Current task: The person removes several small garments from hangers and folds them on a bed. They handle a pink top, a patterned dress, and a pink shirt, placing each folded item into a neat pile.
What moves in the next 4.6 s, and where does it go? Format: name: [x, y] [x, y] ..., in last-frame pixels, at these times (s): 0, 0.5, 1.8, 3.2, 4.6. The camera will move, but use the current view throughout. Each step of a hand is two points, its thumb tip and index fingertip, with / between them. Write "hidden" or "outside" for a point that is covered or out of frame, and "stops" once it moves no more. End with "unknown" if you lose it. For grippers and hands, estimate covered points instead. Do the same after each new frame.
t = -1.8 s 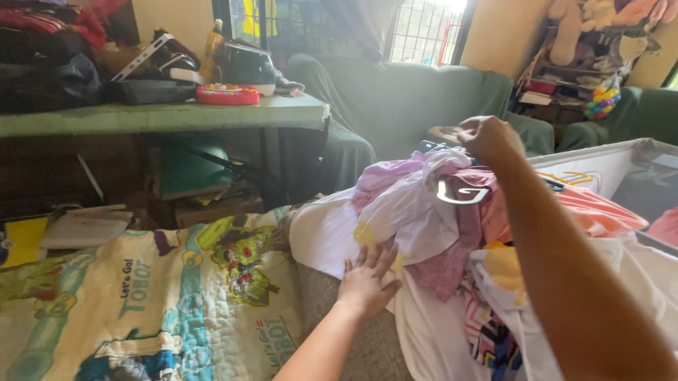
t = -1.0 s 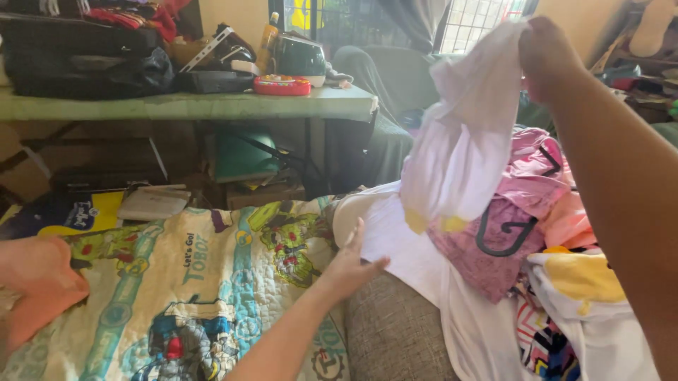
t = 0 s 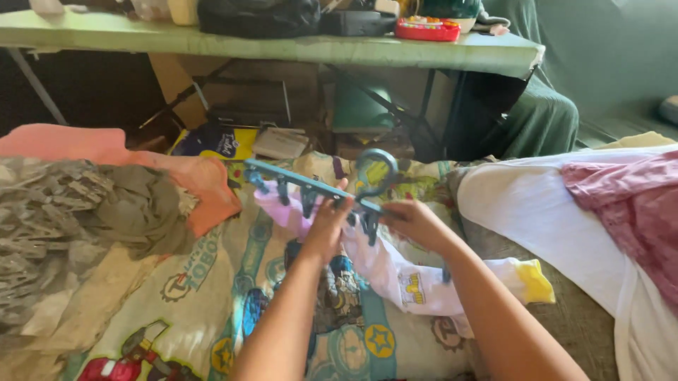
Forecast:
white baby pants with yellow cuffs: [408, 280] [368, 250] [381, 230] [308, 267] [308, 267]
small lilac garment: [286, 207] [264, 182] [265, 203] [331, 208] [364, 231]
blue clip hanger: [355, 201] [351, 155] [377, 140] [461, 132] [473, 177]
left hand: [350, 201]/[342, 183] [334, 157]/[342, 161] [354, 150]/[363, 148] [342, 173]/[342, 163] [375, 178]/[376, 161]
right hand: [382, 224]/[383, 223] [382, 177]/[388, 165] [406, 159]/[400, 148] [459, 137]/[450, 133] [414, 169]/[395, 150]

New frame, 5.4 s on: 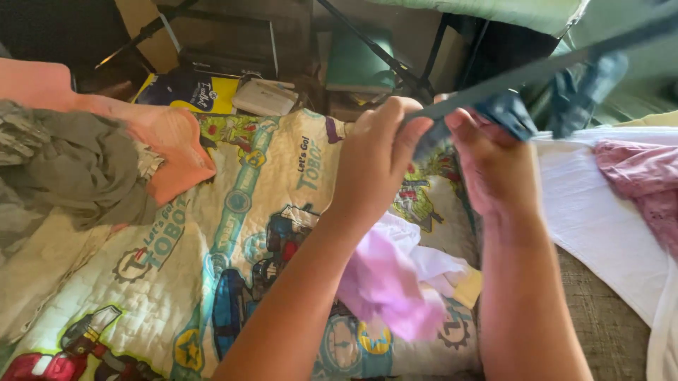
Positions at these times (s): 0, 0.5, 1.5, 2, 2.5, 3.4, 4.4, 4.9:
small lilac garment: [390, 284] [380, 328] hidden hidden [358, 251] [367, 272] [360, 283] [360, 283]
blue clip hanger: [561, 66] [377, 36] outside outside outside stops
dusty pink patterned top: [644, 188] [644, 188] [644, 188] [644, 188] [644, 188] [644, 188] outside outside
left hand: [427, 120]/[418, 117] [307, 107]/[302, 104] [59, 76]/[59, 96] outside [47, 152]/[6, 122] [354, 242]/[351, 222] [350, 243]/[353, 226] outside
right hand: [451, 118]/[449, 103] [343, 316]/[320, 253] unknown

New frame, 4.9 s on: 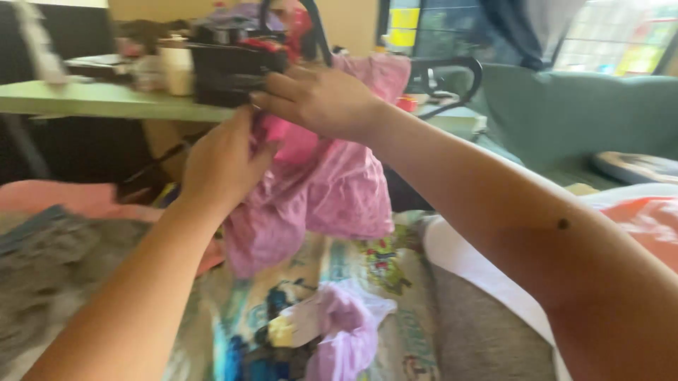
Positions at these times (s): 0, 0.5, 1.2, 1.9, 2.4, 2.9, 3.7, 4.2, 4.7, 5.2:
dusty pink patterned top: [318, 180] [264, 292] [307, 316] [292, 325] [294, 322] [297, 320] [298, 316] [303, 313] [306, 312] [301, 297]
black plastic hanger: [355, 69] [296, 189] [363, 250] [346, 275] [340, 277] [340, 280] [343, 278] [343, 279] [341, 277] [356, 247]
left hand: [282, 141]/[254, 110] [220, 217]/[229, 214] [273, 263]/[278, 264] [264, 297]/[260, 310] [263, 297]/[255, 299] [264, 298]/[257, 301] [263, 298]/[257, 300] [265, 298]/[259, 299] [260, 297]/[263, 299] [255, 240]/[257, 243]
right hand: [296, 114]/[256, 96] [310, 185]/[307, 181] [386, 251]/[405, 227] [361, 284]/[368, 262] [370, 283]/[371, 269] [371, 285]/[372, 273] [371, 283]/[367, 263] [370, 283]/[369, 262] [366, 288]/[370, 258] [380, 251]/[374, 250]

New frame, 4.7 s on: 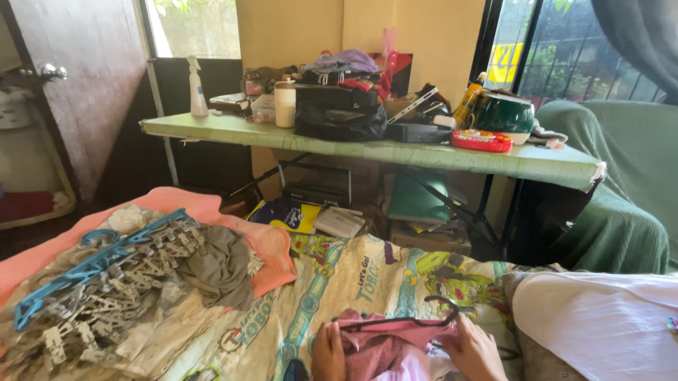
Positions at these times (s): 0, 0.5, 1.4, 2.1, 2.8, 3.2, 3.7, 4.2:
dusty pink patterned top: [379, 351] [376, 334] [381, 352] [372, 355] stops
black plastic hanger: [422, 323] [442, 292] [426, 246] [311, 244] [160, 214] [76, 263] hidden hidden
left hand: [336, 324]/[339, 327] [339, 266]/[340, 270] [432, 309]/[425, 307] [289, 241]/[295, 241] [103, 257]/[123, 251] [123, 262]/[134, 261] [384, 303]/[378, 278] [514, 370]/[511, 330]
right hand: [449, 341]/[456, 308] [469, 302]/[462, 300] [491, 266]/[467, 263] [364, 272]/[358, 273] [321, 303]/[318, 300] [316, 301]/[310, 302] [394, 274]/[391, 261] outside

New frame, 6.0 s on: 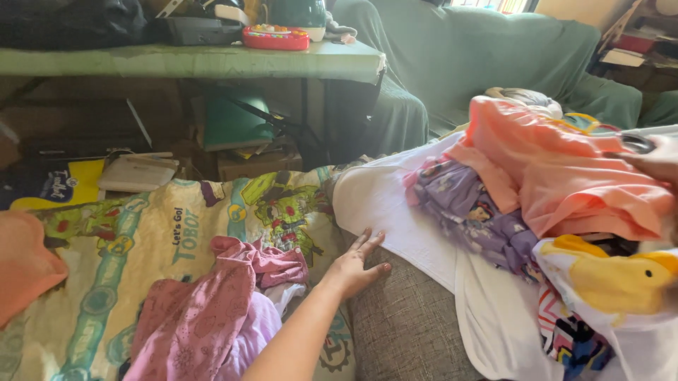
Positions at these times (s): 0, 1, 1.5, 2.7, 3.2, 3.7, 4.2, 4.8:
coral shorts: [567, 169] [483, 157] hidden [229, 314] [258, 314] [233, 312] stops
yellow plastic hanger: [581, 123] [484, 89] hidden outside outside outside outside outside
left hand: [388, 270]/[382, 234] [357, 273]/[346, 234] [189, 160]/[136, 138] [11, 133]/[33, 124] outside outside outside [115, 290]/[122, 269]
right hand: [599, 159]/[622, 151] [519, 114]/[533, 112] unknown

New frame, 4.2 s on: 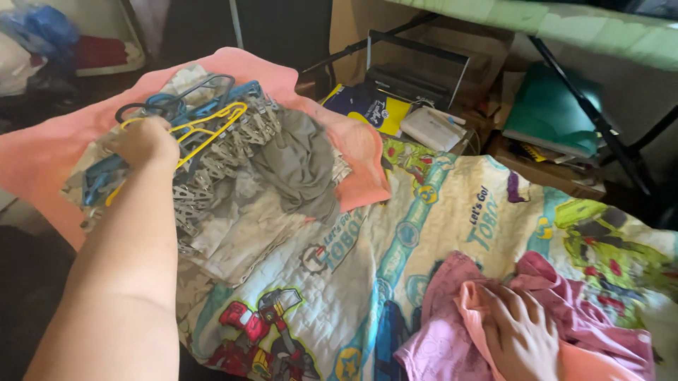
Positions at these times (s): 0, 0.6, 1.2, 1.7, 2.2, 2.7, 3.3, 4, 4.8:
yellow plastic hanger: [191, 135] [199, 206] stops
pinkish-red plastic hanger: outside outside outside outside outside outside outside [592, 182] [480, 206]
left hand: [166, 126]/[157, 127] [473, 266]/[485, 251] [528, 329]/[521, 306] outside outside outside/[651, 225] [459, 218]/[443, 213] [529, 202]/[538, 187] [451, 229]/[459, 232]
right hand: [487, 320]/[485, 288] [514, 293]/[527, 261] outside outside outside outside outside [562, 300]/[556, 282] [569, 288]/[561, 288]

